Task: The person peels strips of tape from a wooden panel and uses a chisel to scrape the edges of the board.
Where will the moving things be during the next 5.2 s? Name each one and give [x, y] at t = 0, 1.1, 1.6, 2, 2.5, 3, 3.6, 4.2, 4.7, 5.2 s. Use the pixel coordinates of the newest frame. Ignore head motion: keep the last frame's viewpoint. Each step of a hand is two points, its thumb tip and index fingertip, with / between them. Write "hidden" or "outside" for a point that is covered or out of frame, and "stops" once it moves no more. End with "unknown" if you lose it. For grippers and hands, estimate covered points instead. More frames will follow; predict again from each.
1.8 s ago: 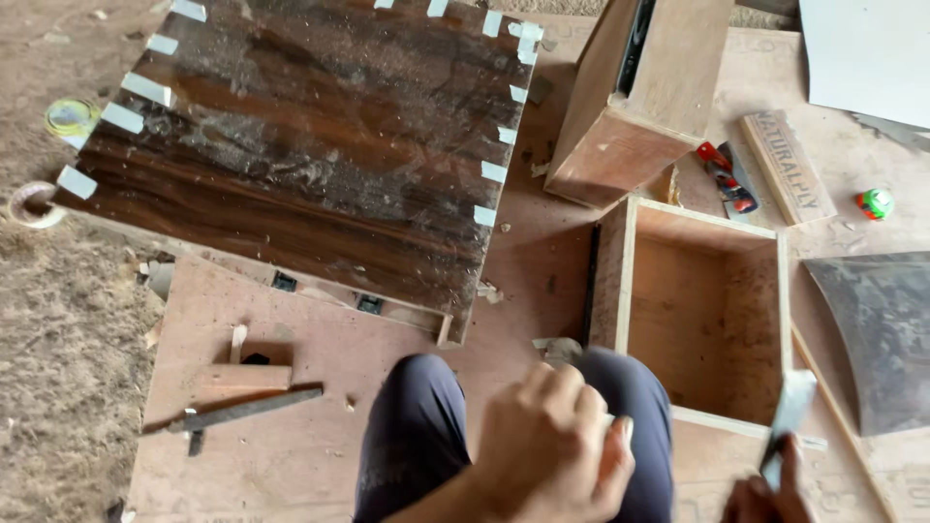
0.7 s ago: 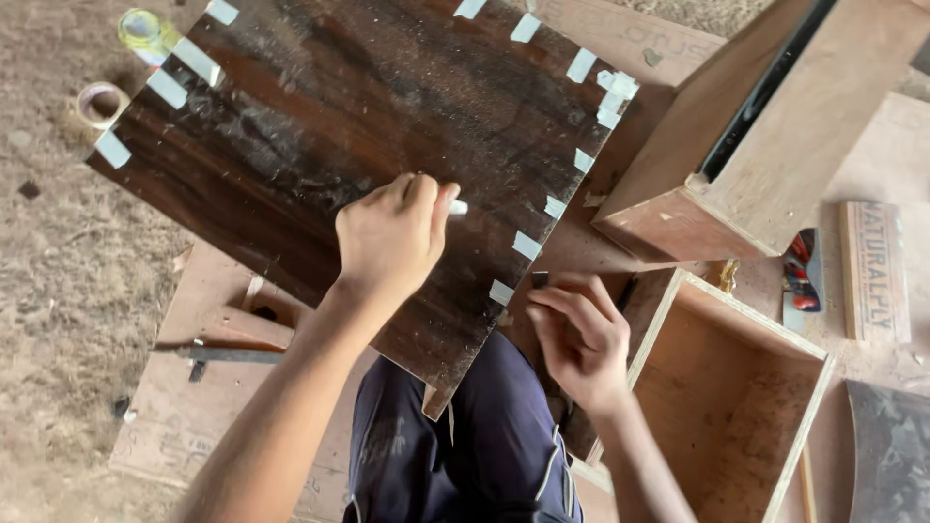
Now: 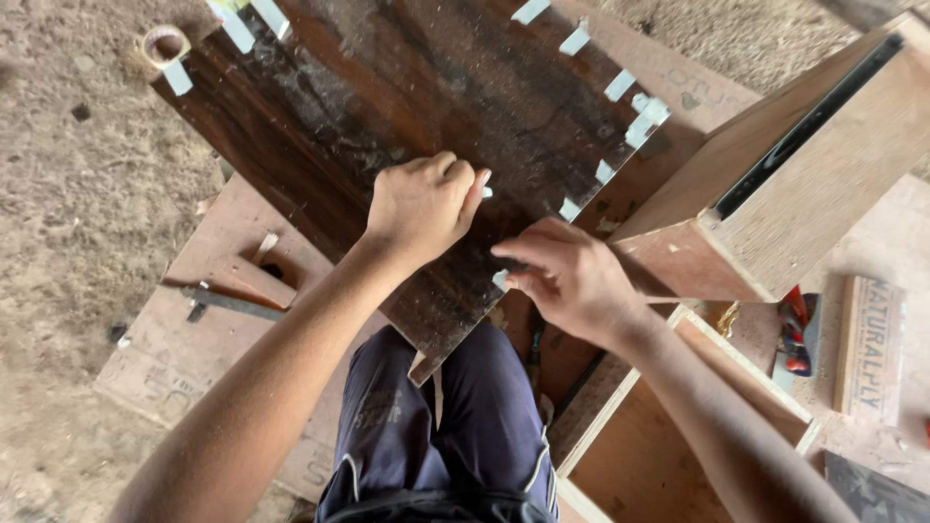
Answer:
strip of masking tape: [501, 279] [502, 288] [501, 291] [499, 313] hidden hidden hidden hidden hidden hidden
strip of masking tape: [531, 239] [531, 239] [531, 239] [531, 239] [531, 239] [531, 239] [531, 239] [531, 239] [523, 246] [541, 273]
right hand: [505, 276]/[501, 264] [500, 295]/[504, 279] [521, 270]/[504, 280] [523, 322]/[511, 329] [552, 228]/[547, 207] [555, 235]/[533, 244] [536, 242]/[529, 244] [556, 229]/[539, 216] [542, 233]/[538, 241] [576, 280]/[567, 289]

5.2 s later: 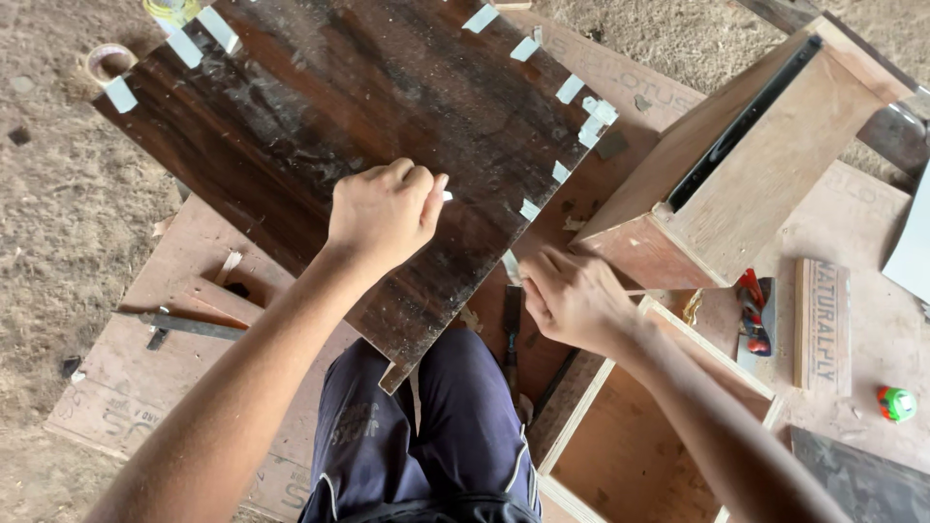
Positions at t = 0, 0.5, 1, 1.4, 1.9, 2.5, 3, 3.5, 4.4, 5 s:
crumpled wad of masking tape: [446, 196] [454, 186] [572, 64] [580, 80] [589, 99] [579, 98] stops
strip of masking tape: [529, 209] [529, 209] [529, 209] [529, 219] [530, 232] [583, 195] [543, 140] [543, 145] [587, 154] hidden
strip of masking tape: [559, 171] [559, 171] [559, 171] [559, 171] [559, 171] [559, 171] [559, 171] [540, 181] hidden hidden
left hand: [441, 174]/[415, 197] [450, 167]/[414, 189] [586, 36]/[551, 56] [584, 64]/[562, 77] [581, 71]/[563, 98] [590, 70]/[557, 92] [589, 68]/[554, 84] stops
right hand: [544, 271]/[536, 280] [519, 274]/[537, 289] [489, 198]/[501, 176] [502, 212]/[511, 218] [543, 231]/[537, 232] [561, 201]/[583, 221] [537, 158]/[545, 148] [557, 166]/[546, 158] [578, 142]/[577, 130] [582, 156]/[574, 142]

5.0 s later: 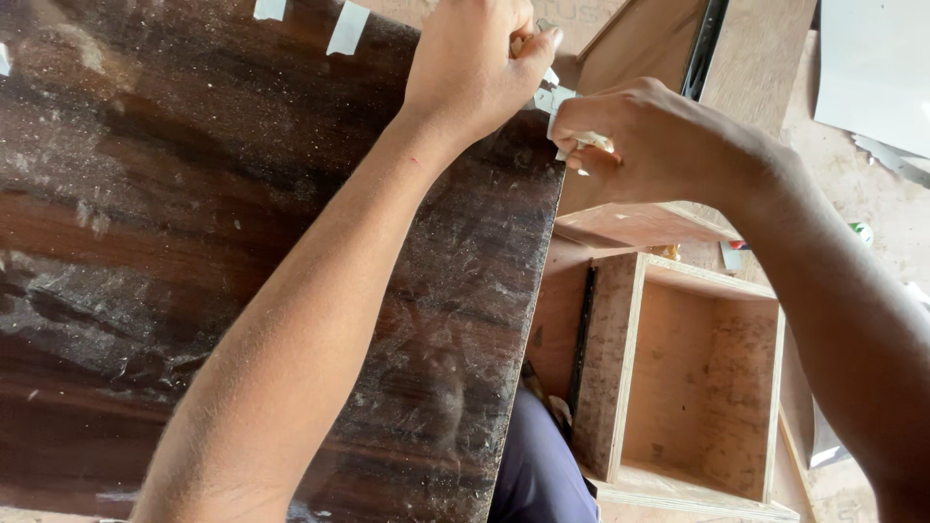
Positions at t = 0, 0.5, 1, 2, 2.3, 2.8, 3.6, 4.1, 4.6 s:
crumpled wad of masking tape: [551, 76] [543, 77] [544, 79] [549, 71] [547, 74] [547, 67] [546, 56] stops
overlapping scraps of masking tape: [561, 99] [561, 99] [561, 99] [557, 94] [598, 102] [573, 110] [580, 99] [590, 98] [583, 158]
left hand: [553, 32]/[511, 67] [546, 31]/[511, 73] [550, 34]/[511, 69] [547, 29]/[506, 69] [543, 28]/[508, 66] [542, 24]/[508, 62] [543, 11]/[509, 54] stops
right hand: [582, 157]/[565, 143] [596, 135]/[579, 149] [604, 183]/[616, 202] [591, 115]/[585, 113] [573, 91]/[559, 99] [585, 98]/[575, 90] [577, 103]/[585, 103] [551, 92]/[559, 79] [580, 143]/[573, 153]

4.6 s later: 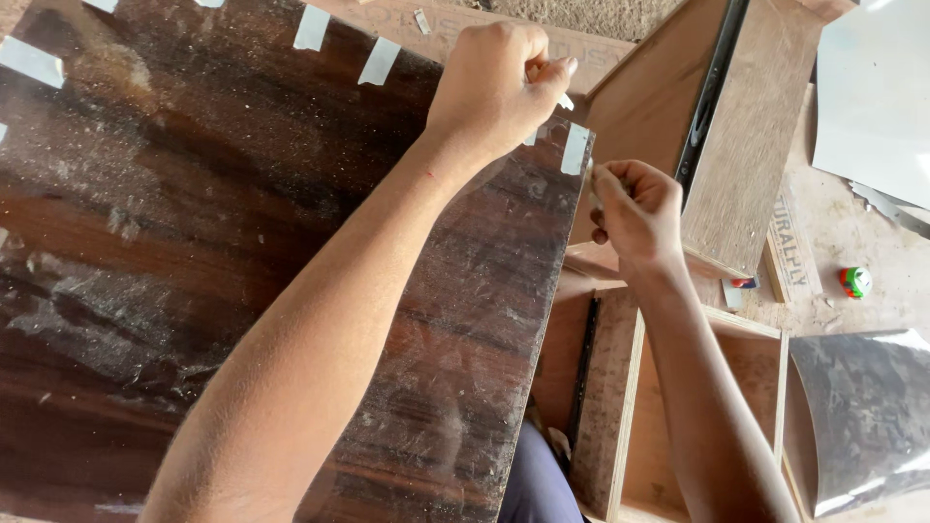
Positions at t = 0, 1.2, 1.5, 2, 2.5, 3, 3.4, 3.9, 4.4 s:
overlapping scraps of masking tape: [596, 196] [630, 284] [601, 232] [572, 204] [584, 178] [577, 206] [583, 199] [586, 206] [596, 204]
right hand: [595, 182]/[588, 191] [628, 284]/[659, 236] [596, 194]/[595, 203] [598, 174]/[587, 173] [615, 139]/[618, 159] [596, 166]/[590, 171] [582, 161]/[580, 152] [601, 167]/[603, 156] [582, 162]/[580, 157]

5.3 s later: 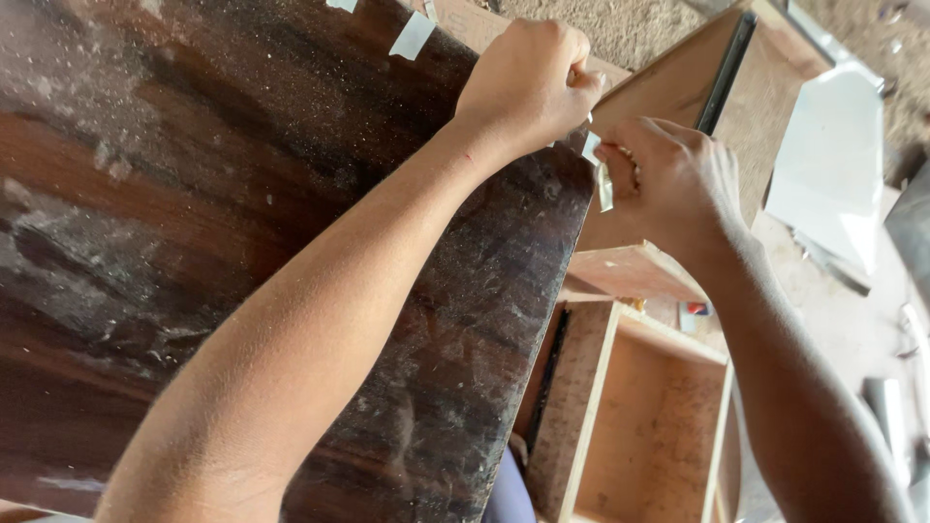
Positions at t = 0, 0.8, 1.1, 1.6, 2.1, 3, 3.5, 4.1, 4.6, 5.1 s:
flat steel chisel with blue neck: hidden hidden hidden [511, 407] [511, 407] [511, 407] [511, 407] [511, 407] [511, 407] [469, 345]
crumpled wad of masking tape: [589, 118] [627, 75] [628, 224] outside outside outside outside outside outside outside
overlapping scraps of masking tape: [604, 186] [726, 61] [664, 242] hidden hidden hidden hidden hidden hidden hidden
strip of masking tape: [591, 147] [651, 53] hidden hidden hidden hidden hidden hidden hidden hidden
left hand: [601, 68]/[577, 88] [619, 30]/[612, 24] [637, 183]/[649, 233] outside outside outside outside outside outside outside
right hand: [617, 151]/[622, 155] [681, 52]/[688, 41] [652, 240]/[716, 176] outside outside outside outside outside [532, 445]/[526, 425] [464, 383]/[494, 377]

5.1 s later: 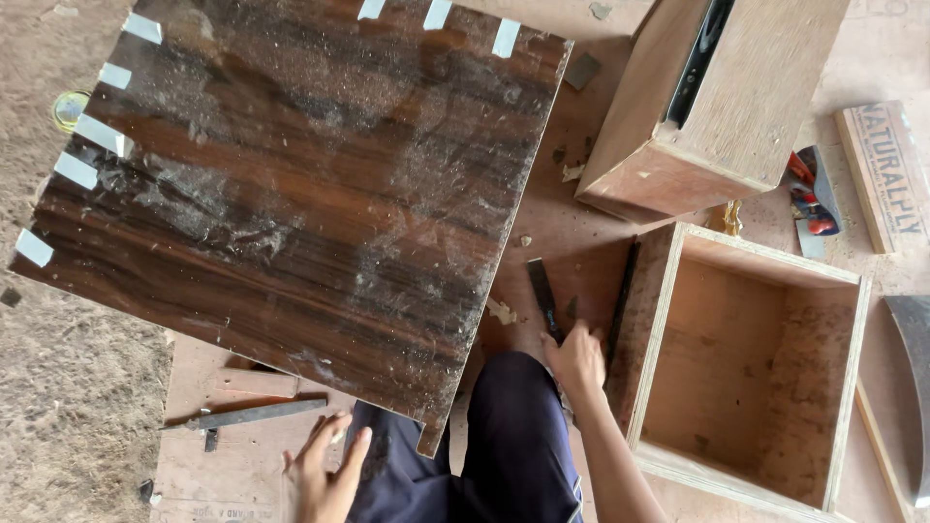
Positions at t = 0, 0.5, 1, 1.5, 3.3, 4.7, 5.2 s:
flat steel chisel with blue neck: [546, 302] [571, 338] [580, 416] [550, 337] outside [517, 498] [486, 498]
crumpled wad of masking tape: [337, 434] [330, 470] hidden hidden hidden hidden hidden
left hand: [359, 439]/[349, 426] [333, 453]/[313, 448] [605, 71]/outside [569, 65]/[534, 81] unknown
right hand: [544, 338]/[576, 334] [565, 396]/[582, 376] [573, 465]/[623, 421] [551, 416]/[589, 379] outside outside outside

